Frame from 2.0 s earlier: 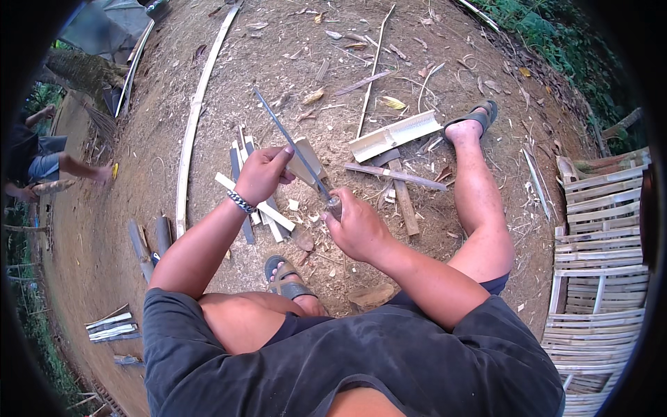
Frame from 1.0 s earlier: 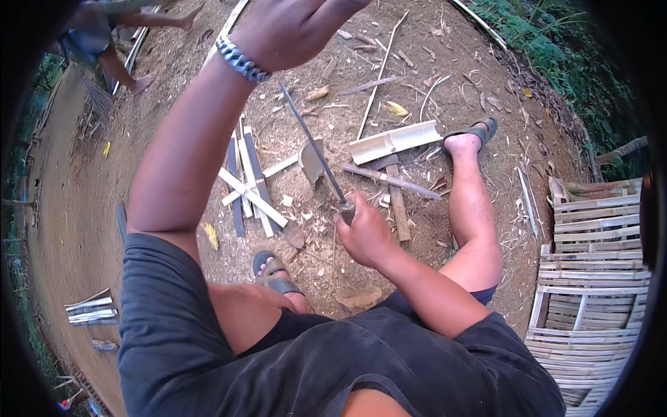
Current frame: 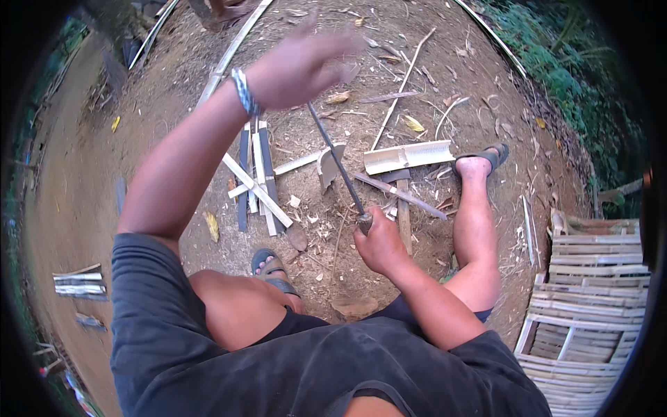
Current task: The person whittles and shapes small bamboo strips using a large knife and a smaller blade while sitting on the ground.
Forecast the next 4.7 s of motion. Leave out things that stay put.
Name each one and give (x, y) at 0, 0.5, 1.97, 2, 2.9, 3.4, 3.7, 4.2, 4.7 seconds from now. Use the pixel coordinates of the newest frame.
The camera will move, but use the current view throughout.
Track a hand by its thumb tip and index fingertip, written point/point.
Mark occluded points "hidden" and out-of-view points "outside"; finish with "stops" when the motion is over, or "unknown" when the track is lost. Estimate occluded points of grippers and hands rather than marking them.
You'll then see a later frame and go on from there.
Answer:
large knife: (340, 165) (372, 186) (409, 68) (430, 62) (344, 182) (350, 195) (354, 196) (353, 194) (351, 199)
curved bamboo piece: (329, 167) (342, 180) (359, 45) (362, 40) (295, 144) stops
left hand: (348, 68)/(362, 45) (338, 149)/(337, 139) (224, 98)/(229, 93) (219, 97)/(225, 92) (256, 112)/(246, 108) (278, 124)/(261, 129) (270, 127)/(252, 132) (271, 133)/(262, 134) (268, 125)/(260, 125)
right hand: (358, 228)/(365, 214) (397, 235)/(404, 220) (383, 123)/(393, 115) (393, 114)/(404, 106) (353, 222)/(360, 214) (355, 233)/(362, 227) (357, 235)/(366, 228) stops

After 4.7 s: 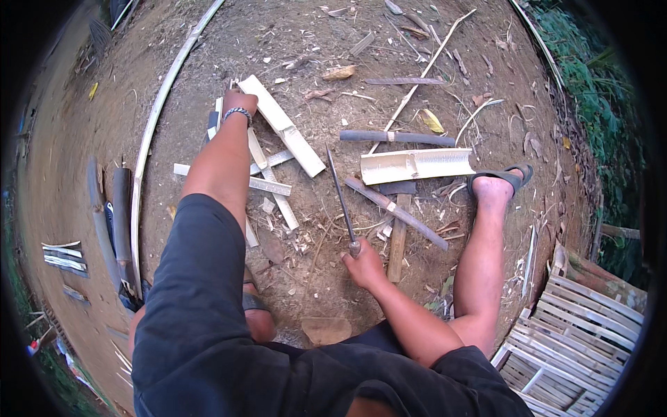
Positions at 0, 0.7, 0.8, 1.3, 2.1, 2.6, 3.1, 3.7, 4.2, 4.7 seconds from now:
large knife: (343, 203) (373, 156) (363, 173) (331, 193) (310, 210) (306, 211) (306, 206) (321, 198) (314, 249) (339, 239)
curved bamboo piece: (282, 126) (321, 186) (336, 207) (331, 229) (333, 244) (333, 244) (334, 245) (329, 231) (334, 241) (339, 250)
left hand: (254, 97)/(246, 95) (317, 172)/(305, 162) (332, 198)/(321, 186) (327, 219)/(322, 209) (321, 229)/(318, 226) stops
right hand: (342, 255)/(354, 243) (351, 259)/(365, 240) (351, 278)/(367, 255) (341, 282)/(356, 263) (334, 290)/(349, 268) (337, 290)/(351, 270) (337, 288)/(352, 267) (344, 291)/(357, 268) (344, 300)/(353, 281) (364, 299)/(374, 282)

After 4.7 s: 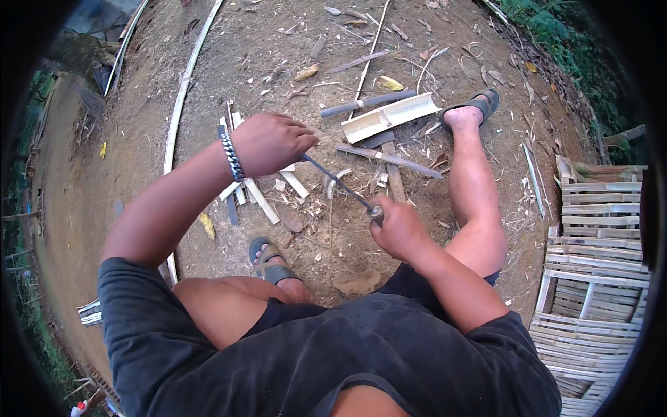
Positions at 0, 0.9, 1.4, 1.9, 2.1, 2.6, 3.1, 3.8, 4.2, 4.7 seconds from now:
large knife: (333, 178) (347, 93) (314, 78) (327, 83) (311, 52) (313, 110) (330, 141) (369, 126) (380, 139) (351, 163)
curved bamboo piece: (336, 185) (326, 118) (306, 89) (319, 88) (306, 44) (308, 107) (346, 175) (326, 192) (363, 199) (338, 193)
gray-brown bamboo strip: (389, 160) (389, 160) (389, 160) (389, 160) (389, 160) (389, 160) (389, 160) (389, 160) (389, 160) (343, 172)
dark gray bamboo strip: hidden hidden hidden hidden hidden hidden (388, 170) (375, 181) (375, 181) (361, 206)
left hand: (304, 157)/(314, 137) (170, 39)/outside (208, 47)/(204, 12) (140, 43)/(158, 15) (150, 58)/(166, 40) (201, 68)/(205, 49) (292, 143)/(279, 100) (342, 212)/(319, 207) (381, 205)/(372, 205) (366, 189)/(363, 191)
right hand: (371, 224)/(376, 207) (383, 189)/(386, 166) (331, 122)/(341, 113) (335, 123)/(343, 121) (321, 118)/(333, 107) (331, 155)/(339, 146) (345, 172)/(349, 165) (397, 172)/(399, 156) (402, 186)/(406, 170) (376, 209)/(371, 194)

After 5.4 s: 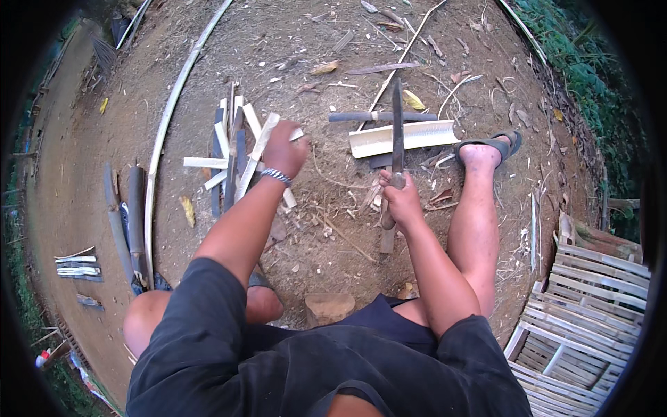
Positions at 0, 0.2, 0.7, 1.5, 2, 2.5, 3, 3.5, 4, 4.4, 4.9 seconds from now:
large knife: (397, 133) (417, 130) (426, 127) (448, 110) (366, 60) (380, 129) (308, 129) (310, 124) (314, 125) (381, 114) (332, 128)
curved bamboo piece: (257, 156) (252, 180) (252, 180) (252, 180) (252, 180) hidden hidden hidden hidden hidden hidden
wide bamboo half-section: (403, 138) (403, 138) (403, 138) (401, 141) (330, 135) (312, 161) (309, 177) (312, 179) (315, 178) (321, 179) (330, 166)
dark-backed bamboo strip: (381, 117) (382, 115) (312, 104) (267, 189) stops
left hand: (306, 140)/(298, 125) (347, 125)/(351, 115) (258, 127)/(259, 133) (245, 164)/(242, 151) (321, 94)/(308, 87) (312, 132)/(304, 117) (307, 151)/(297, 141) (310, 152)/(300, 143) (309, 153)/(308, 137) (329, 137)/(329, 130) (322, 139)/(315, 138)
right hand: (384, 188)/(386, 172) (400, 186)/(402, 169) (400, 171)/(406, 165) (416, 141)/(430, 142) (355, 147)/(372, 140) (358, 234)/(372, 223) (327, 222)/(339, 202) (328, 221)/(341, 199) (329, 222)/(343, 200) (364, 225)/(379, 206) (344, 223)/(356, 200)

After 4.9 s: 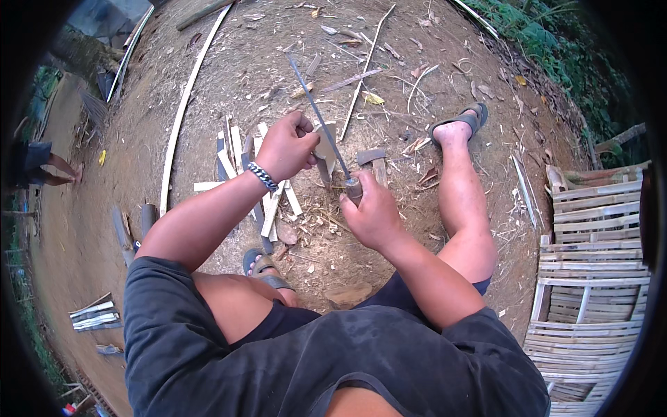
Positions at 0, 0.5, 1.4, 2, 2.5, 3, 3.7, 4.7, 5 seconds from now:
large knife: (322, 125) (318, 126) (318, 126) (316, 126) (327, 123) (345, 142) (321, 170) (365, 148) (380, 92)
wide bamboo half-section: (325, 149) (325, 148) (324, 148) (323, 148) (327, 149) (337, 161) (320, 182) (354, 163) (366, 109)
left hand: (316, 135)/(310, 136) (317, 130)/(312, 134) (315, 130)/(310, 134) (314, 130)/(308, 134) (296, 81)/(294, 87) (390, 62)/(392, 31) (350, 75)/(351, 32) (341, 122)/(353, 93) (246, 109)/(233, 75)
right hand: (345, 198)/(352, 179) (344, 197)/(352, 180) (349, 195)/(356, 179) (347, 194)/(354, 177) (353, 193)/(361, 180) (369, 210)/(373, 201) (351, 230)/(354, 221) (387, 201)/(391, 191) (396, 188)/(405, 170)

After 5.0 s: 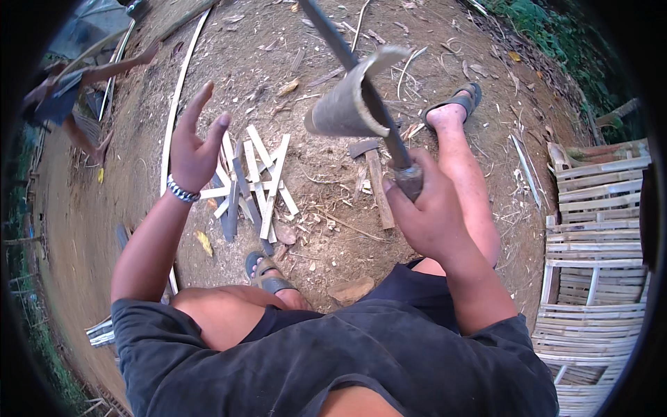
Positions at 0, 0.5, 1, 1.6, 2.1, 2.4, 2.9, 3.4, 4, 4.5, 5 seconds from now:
large knife: (362, 83) (356, 48) (347, 87) (363, 132) (386, 130) (383, 116) (315, 113) (314, 104) (308, 112) stops
wide bamboo half-section: (351, 102) (356, 57) (345, 75) (315, 193) (315, 191) (282, 154) (311, 120) stops
left hand: (226, 116)/(210, 84) (199, 126)/(198, 111) (207, 127)/(211, 116) (304, 228)/(288, 211) (300, 232)/(291, 219) (251, 160)/(246, 142) (300, 103)/(300, 106) (303, 103)/(301, 106) (302, 110)/(302, 114) (299, 109)/(299, 113) (297, 111)/(296, 113)
right hand: (386, 185)/(395, 164) (385, 136)/(391, 124) (358, 131)/(366, 132) (369, 181)/(379, 175) (378, 172)/(386, 172) (375, 166)/(384, 165) (347, 179)/(355, 162) (353, 167)/(357, 151) (344, 174)/(351, 157) stops

